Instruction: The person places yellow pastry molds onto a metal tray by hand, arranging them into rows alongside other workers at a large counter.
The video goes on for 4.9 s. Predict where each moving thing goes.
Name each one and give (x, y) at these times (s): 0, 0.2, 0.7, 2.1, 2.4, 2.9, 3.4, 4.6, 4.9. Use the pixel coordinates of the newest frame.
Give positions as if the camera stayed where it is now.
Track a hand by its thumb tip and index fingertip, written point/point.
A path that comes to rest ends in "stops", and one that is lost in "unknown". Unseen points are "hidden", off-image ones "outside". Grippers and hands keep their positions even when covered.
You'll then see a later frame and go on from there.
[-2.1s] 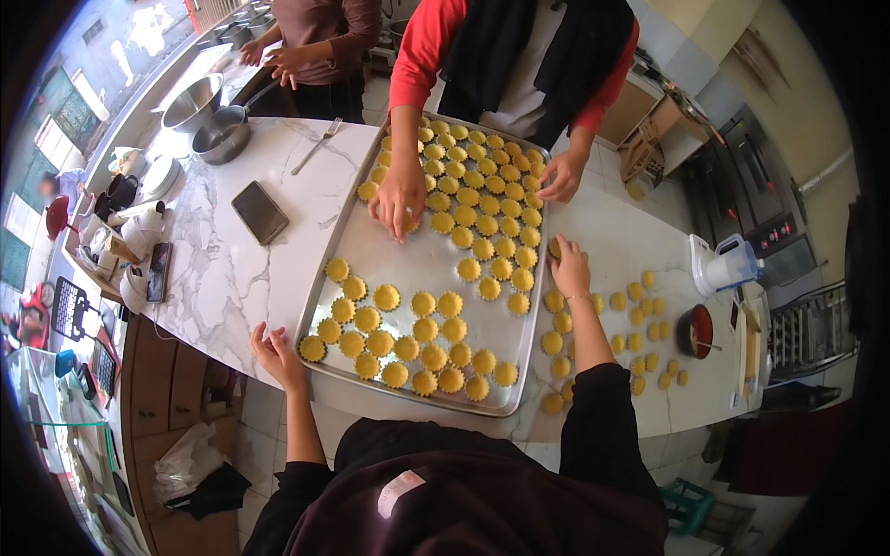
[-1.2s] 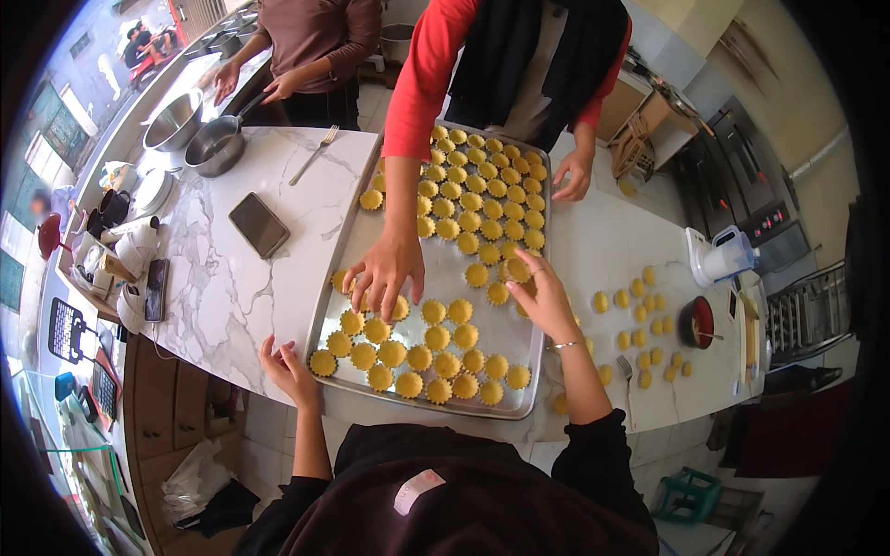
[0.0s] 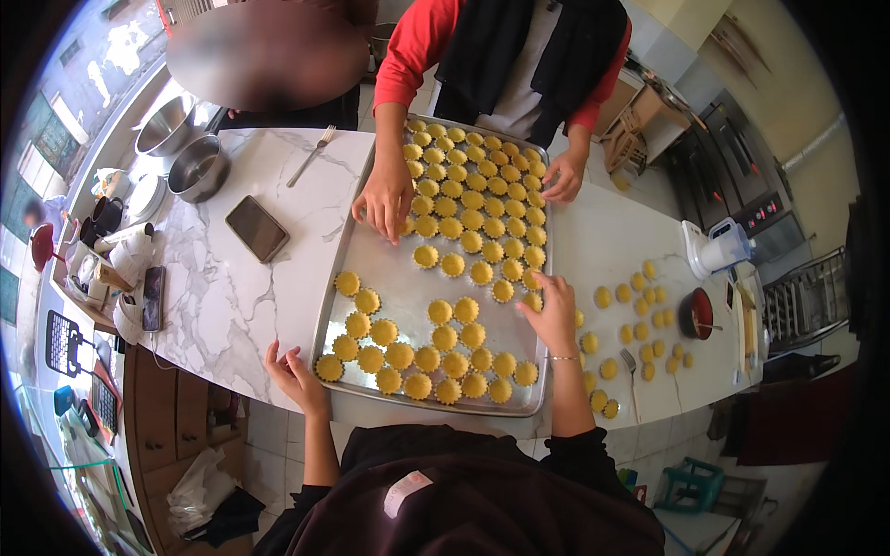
yellow fluted pastry mold: (426, 256) (426, 256) (426, 256) (426, 256) (426, 256) (426, 256) (436, 251) (467, 262) (467, 262)
yellow fluted pastry mold: (452, 264) (452, 264) (452, 264) (452, 264) (451, 263) (466, 263) hidden (491, 270) (491, 270)
yellow fluted pastry mold: (526, 373) (526, 373) (526, 373) (526, 373) (526, 373) (526, 373) hidden (526, 348) (526, 323)
right hand: (519, 307)/(536, 273) (528, 319)/(545, 283) (510, 307)/(525, 279) (477, 265)/(483, 258) (452, 273)/(459, 251) (453, 276)/(456, 250) (435, 264)/(452, 246) (525, 360)/(522, 331) (526, 337)/(526, 310)

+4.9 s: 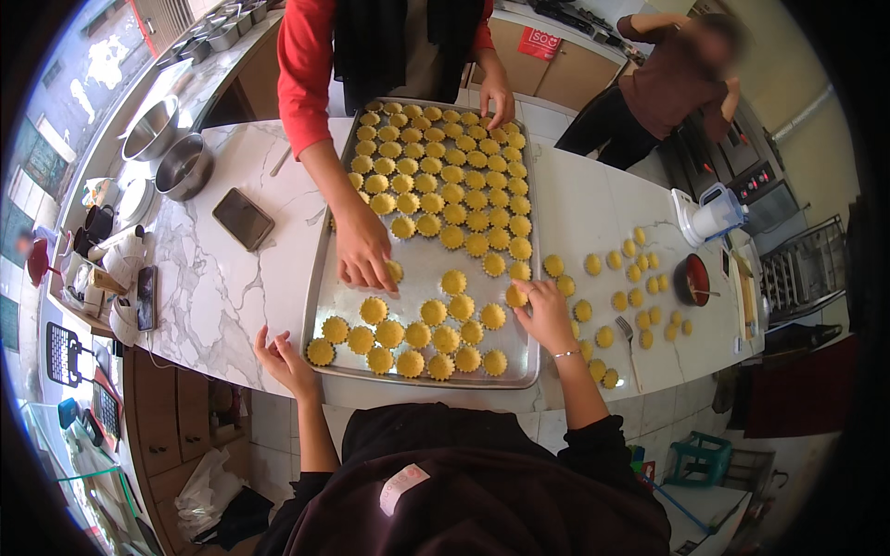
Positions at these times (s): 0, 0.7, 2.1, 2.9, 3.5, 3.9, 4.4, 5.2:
yellow fluted pastry mold: (492, 316) (492, 316) (492, 289) hidden hidden hidden (495, 285) (495, 285)
yellow fluted pastry mold: (453, 282) (453, 282) (453, 282) (458, 276) (474, 268) stops
yellow fluted pastry mold: (471, 332) (471, 332) (471, 332) (471, 332) (471, 332) (471, 332) (471, 332) (519, 322)
right hand: (518, 310)/(515, 283) (505, 294)/(501, 273) (494, 304)/(502, 278) (446, 285)/(460, 265) (465, 323)/(469, 292) (460, 314)/(467, 287) (480, 315)/(494, 283) (513, 333)/(529, 310)

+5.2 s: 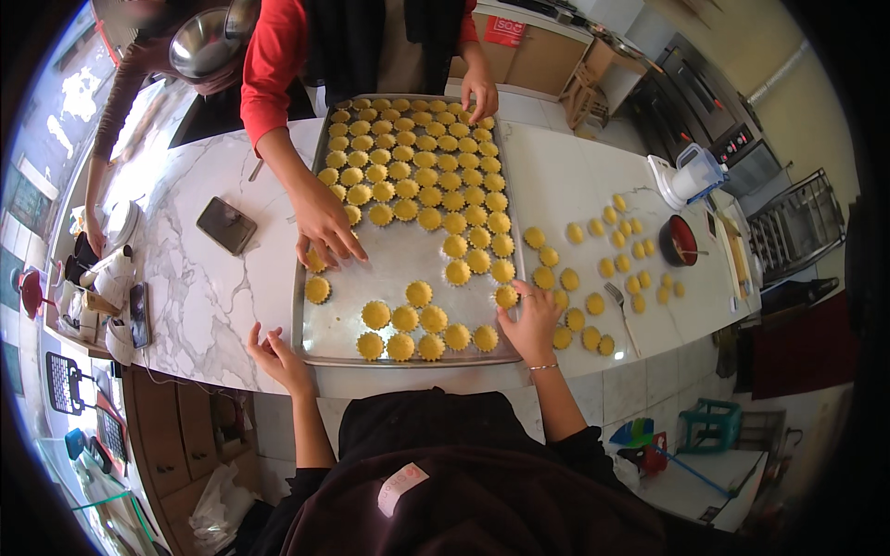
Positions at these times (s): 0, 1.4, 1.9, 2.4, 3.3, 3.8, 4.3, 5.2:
yellow fluted pastry mold: (485, 338) (457, 337) (419, 302) (421, 283) (421, 283) (421, 283) hidden hidden
yellow fluted pastry mold: hidden hidden hidden hidden (543, 250) (543, 250) (546, 248) (490, 284)
yellow fluted pastry mold: hidden hidden hidden hidden (549, 271) (549, 271) (530, 281) (491, 302)
left hand: (268, 334)/(257, 324) (270, 335)/(258, 325) (272, 336)/(260, 325) (269, 337)/(259, 326) (255, 337)/(242, 333) (247, 342)/(233, 340) stops
right hand: (503, 309)/(516, 284) (456, 352)/(454, 314) (417, 316)/(412, 281) (502, 280)/(514, 249) (540, 286)/(538, 235) (523, 283)/(536, 235) (538, 271)/(541, 232) (494, 312)/(486, 271)

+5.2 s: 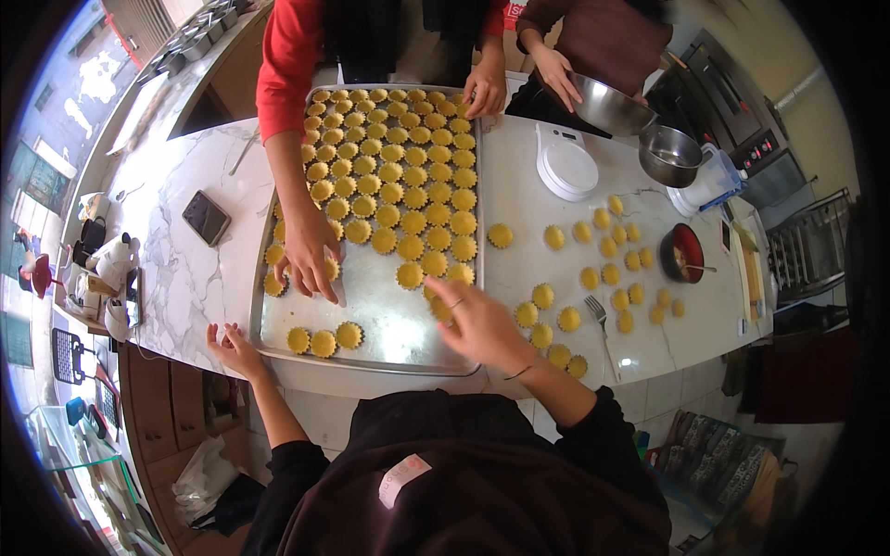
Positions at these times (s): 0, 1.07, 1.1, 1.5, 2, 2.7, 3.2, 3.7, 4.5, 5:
yellow fluted pastry mold: (437, 291) (409, 328) stops
yellow fluted pastry mold: (442, 309) (445, 339) stops
yellow fluted pastry mold: (581, 232) (581, 232) (581, 232) (581, 232) (581, 232) (579, 237) (372, 307) (388, 298) (388, 298) hidden
yellow fluted pastry mold: (553, 238) (553, 238) (553, 238) (553, 238) (553, 238) (553, 238) (553, 238) (553, 238) (507, 325) (501, 332)
left hand: (225, 326)/(213, 323) (224, 323)/(213, 321) (224, 324)/(212, 321) (224, 326)/(212, 323) (225, 326)/(213, 323) (226, 327)/(215, 326) (220, 326)/(211, 324) (179, 364)/(172, 364) (487, 308)/(504, 293) (480, 327)/(499, 304)
right hand: (445, 320)/(434, 276) (548, 249)/(571, 217) (545, 247)/(570, 214) (536, 243)/(565, 208) (545, 251)/(570, 209) (567, 251)/(572, 214) (373, 325)/(367, 294) (542, 256)/(571, 215) (505, 340)/(535, 241) (542, 313)/(542, 302)

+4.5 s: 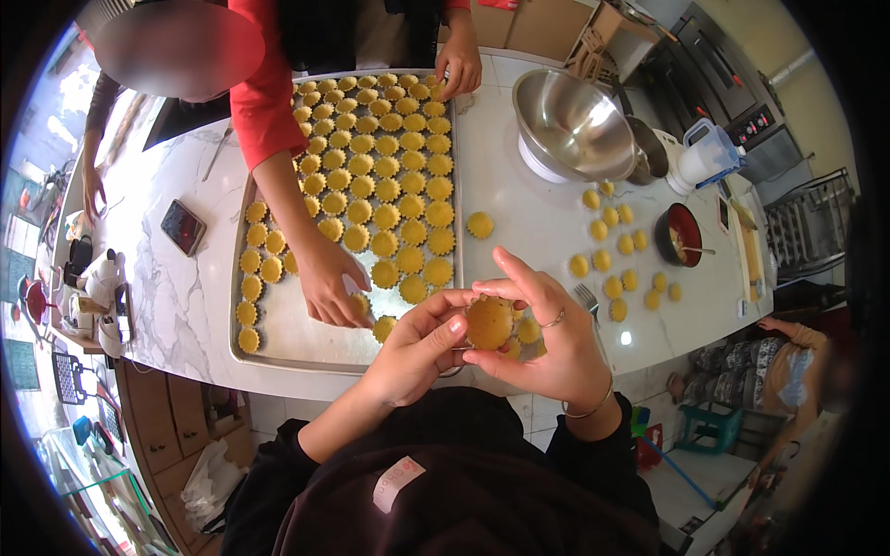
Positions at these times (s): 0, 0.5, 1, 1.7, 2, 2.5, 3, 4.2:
yellow fluted pastry mold: (488, 322) (480, 332) (482, 335) (475, 327) (471, 323) (375, 322) (367, 314) (367, 314)
left hand: (455, 316)/(477, 294) (446, 340)/(469, 310) (452, 346)/(471, 315) unknown
right hand: (475, 351)/(500, 245) (515, 320)/(513, 310) (507, 323)/(510, 317) (547, 319)/(550, 314) (721, 396)/(721, 389) (637, 388)/(644, 383) (574, 333)/(589, 303) (518, 299)/(512, 266)

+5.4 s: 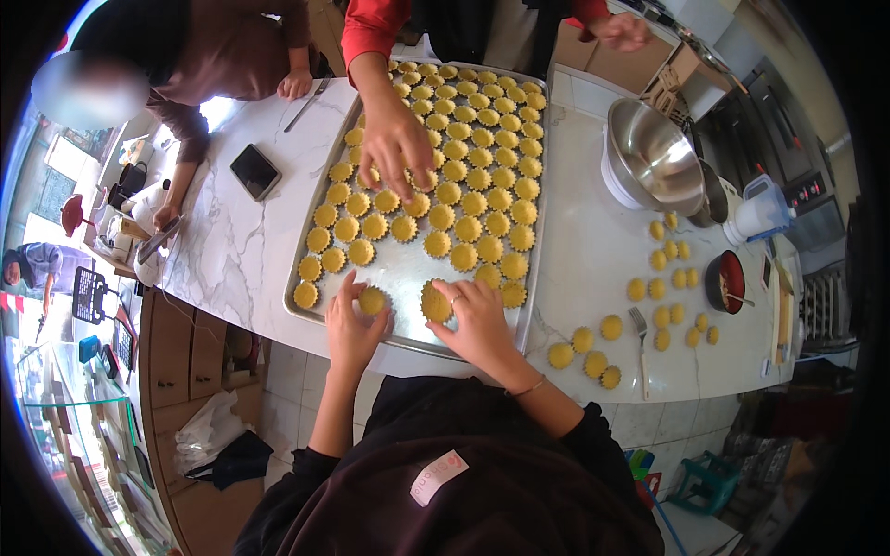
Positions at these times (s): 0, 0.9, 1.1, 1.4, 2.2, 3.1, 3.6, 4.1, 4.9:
yellow fluted pastry mold: (371, 300) (363, 251) (360, 251) (386, 248) (386, 248) (386, 248) hidden hidden hidden
yellow fluted pastry mold: (437, 302) (414, 264) (415, 264) (411, 262) (438, 244) stops
yellow fluted pastry mold: (560, 354) (560, 354) (560, 354) (560, 354) (490, 329) stops
yellow fluted pastry mold: (595, 364) (595, 364) (595, 364) (595, 364) (595, 364) (555, 358) (412, 317) (387, 313) (377, 285)
yellow fluted pastry mold: (581, 339) (581, 339) (581, 339) (581, 339) (582, 341) (579, 353) (567, 334) (563, 313) (539, 294)
left hand: (384, 311)/(352, 270) (385, 266)/(365, 223) (379, 271)/(359, 233) (365, 285)/(343, 252) (484, 342)/(494, 319) (549, 368)/(572, 332) (420, 332)/(401, 283) (397, 327)/(374, 282) (386, 299)/(366, 252)
right hand: (432, 325)/(437, 287) (408, 274)/(409, 232) (422, 283)/(424, 234) (413, 279)/(414, 235) (580, 373)/(580, 328) (572, 362)/(582, 317) (555, 332)/(574, 293) (551, 307)/(572, 272) (526, 306)/(554, 265)

